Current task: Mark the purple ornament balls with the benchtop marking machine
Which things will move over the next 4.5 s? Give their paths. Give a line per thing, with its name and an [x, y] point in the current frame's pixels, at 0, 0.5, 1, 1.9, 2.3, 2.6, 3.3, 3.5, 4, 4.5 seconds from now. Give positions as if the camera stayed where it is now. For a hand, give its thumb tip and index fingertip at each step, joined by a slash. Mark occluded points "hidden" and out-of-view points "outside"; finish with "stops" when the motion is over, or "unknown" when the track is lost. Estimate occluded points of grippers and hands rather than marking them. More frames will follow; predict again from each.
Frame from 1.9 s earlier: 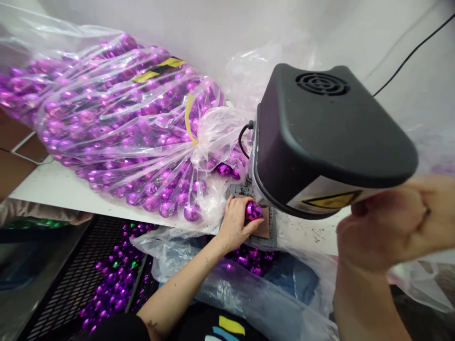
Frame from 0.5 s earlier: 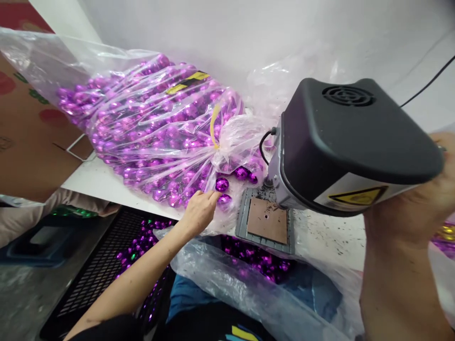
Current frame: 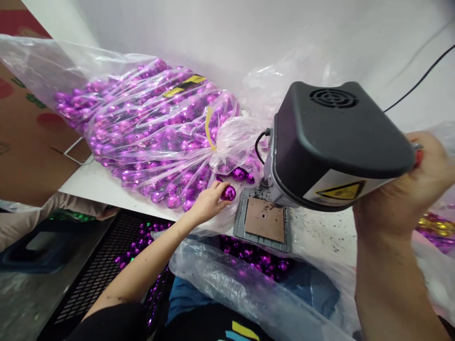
shiny purple ornament ball: [229, 193] [249, 213] [255, 207] [264, 214] [266, 213] [266, 214] [267, 214] [267, 214] [267, 213] [265, 220]
machine lever with red handle: [417, 156] [415, 153] [417, 153] [416, 152] [417, 153] [420, 187] [361, 246] [358, 247] [337, 244] [422, 190]
left hand: [228, 200]/[231, 186] [248, 205]/[250, 204] [257, 209]/[257, 196] [270, 218]/[267, 204] [273, 218]/[268, 203] [274, 219]/[270, 206] [276, 221]/[270, 205] [277, 221]/[270, 206] [275, 219]/[269, 205] [277, 231]/[268, 210]
right hand: [387, 134]/[372, 153] [391, 132]/[371, 153] [413, 130]/[376, 157] [411, 130]/[378, 156] [403, 133]/[374, 154] [396, 171]/[375, 173] [338, 232]/[334, 231] [333, 230]/[331, 224] [316, 227]/[318, 224] [397, 181]/[375, 177]

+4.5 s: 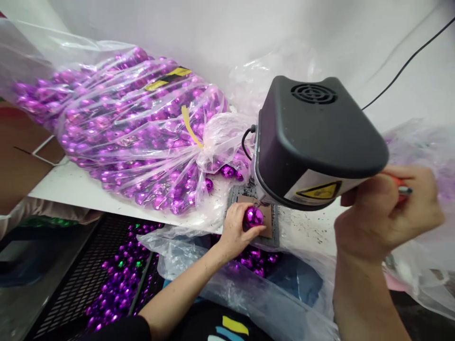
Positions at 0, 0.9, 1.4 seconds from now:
shiny purple ornament ball: [208, 185] [222, 182] [243, 209]
machine lever with red handle: [397, 187] [392, 149] [393, 151]
left hand: [266, 228]/[257, 207] [222, 186]/[223, 172] [250, 212]/[247, 198]
right hand: [375, 179]/[355, 174] [367, 133]/[352, 155] [368, 130]/[353, 154]

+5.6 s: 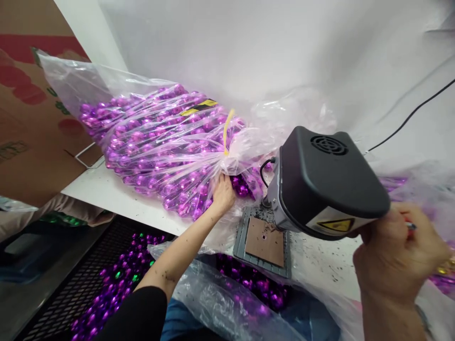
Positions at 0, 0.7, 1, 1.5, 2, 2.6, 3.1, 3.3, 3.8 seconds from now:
shiny purple ornament ball: hidden hidden hidden hidden hidden [249, 227] [256, 229] [259, 232] [267, 234]
machine lever with red handle: [409, 227] [410, 223] [411, 221] [406, 210] [400, 198] stops
left hand: [230, 189]/[228, 170] [238, 184]/[240, 168] [227, 203]/[237, 188] [242, 182]/[252, 176] [252, 185]/[254, 178] [246, 220]/[252, 214] [261, 232]/[258, 220] [265, 238]/[262, 221] [275, 241]/[270, 224]

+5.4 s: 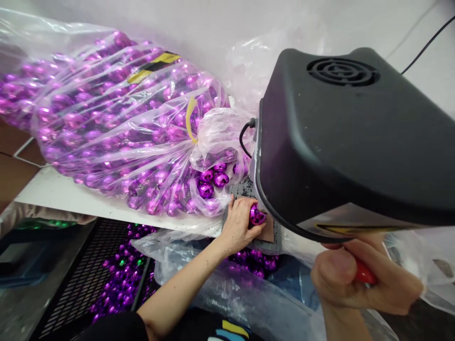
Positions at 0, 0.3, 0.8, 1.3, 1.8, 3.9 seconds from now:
shiny purple ornament ball: [257, 215] [257, 215] [256, 215] [253, 256] hidden hidden
shiny purple ornament ball: [221, 179] [221, 179] [221, 179] [221, 179] [224, 176] [257, 215]
machine lever with red handle: hidden [354, 268] [391, 244] outside outside [368, 267]
left hand: [263, 225]/[261, 205] [263, 224]/[260, 205] [264, 225]/[262, 207] [263, 271]/[259, 226] [221, 180]/[229, 173] [263, 224]/[262, 204]

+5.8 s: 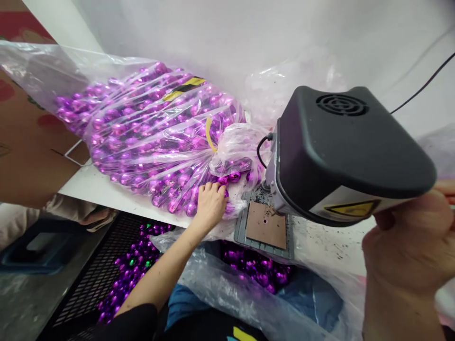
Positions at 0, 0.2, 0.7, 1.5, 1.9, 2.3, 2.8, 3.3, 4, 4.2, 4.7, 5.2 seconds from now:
shiny purple ornament ball: [223, 192] [225, 193] [251, 217] [270, 221] [270, 220] [271, 219] [271, 219] [271, 219] [268, 223] [263, 259] hidden hidden
machine lever with red handle: hidden [452, 187] [438, 164] [436, 164] [438, 162] [396, 260] [368, 265] [359, 265] [449, 214] outside [453, 197] [454, 189]
left hand: [230, 197]/[230, 191] [230, 194]/[227, 186] [247, 213]/[253, 206] [280, 225]/[273, 211] [277, 224]/[275, 213] [278, 227]/[275, 212] [278, 226]/[274, 212] [278, 226]/[274, 212] [276, 230]/[270, 213] [272, 276]/[273, 243] [220, 206]/[233, 194] [227, 199]/[233, 191]
right hand: [405, 185]/[385, 187] [412, 168]/[383, 178] [404, 145]/[379, 167] [408, 145]/[380, 166] [411, 145]/[377, 166] [351, 239]/[356, 229] [341, 247]/[336, 246] [332, 248]/[330, 239] [402, 200]/[380, 196] [406, 180]/[386, 190] [410, 171]/[389, 187] [418, 164]/[382, 179]

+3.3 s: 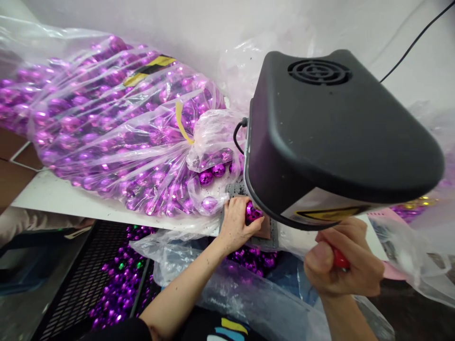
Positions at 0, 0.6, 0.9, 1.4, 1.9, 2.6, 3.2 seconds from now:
shiny purple ornament ball: [254, 212] [250, 216] [247, 254] hidden hidden hidden hidden
shiny purple ornament ball: [209, 204] [209, 204] [209, 204] [211, 195] [211, 194] [230, 206] [247, 210]
machine lever with red handle: [337, 256] [432, 203] [444, 190] [440, 184] [442, 174] [418, 146] [425, 147]
left hand: [261, 218]/[257, 204] [259, 223]/[253, 206] [256, 269]/[256, 237] [203, 202]/[215, 189] [209, 195]/[215, 185] [227, 201]/[233, 192] [253, 215]/[248, 199]
right hand: [311, 240]/[309, 231] [382, 190]/[359, 185] [388, 166]/[365, 178] [394, 156]/[368, 175] [403, 146]/[361, 166] [378, 122]/[357, 154] [418, 117]/[359, 156]

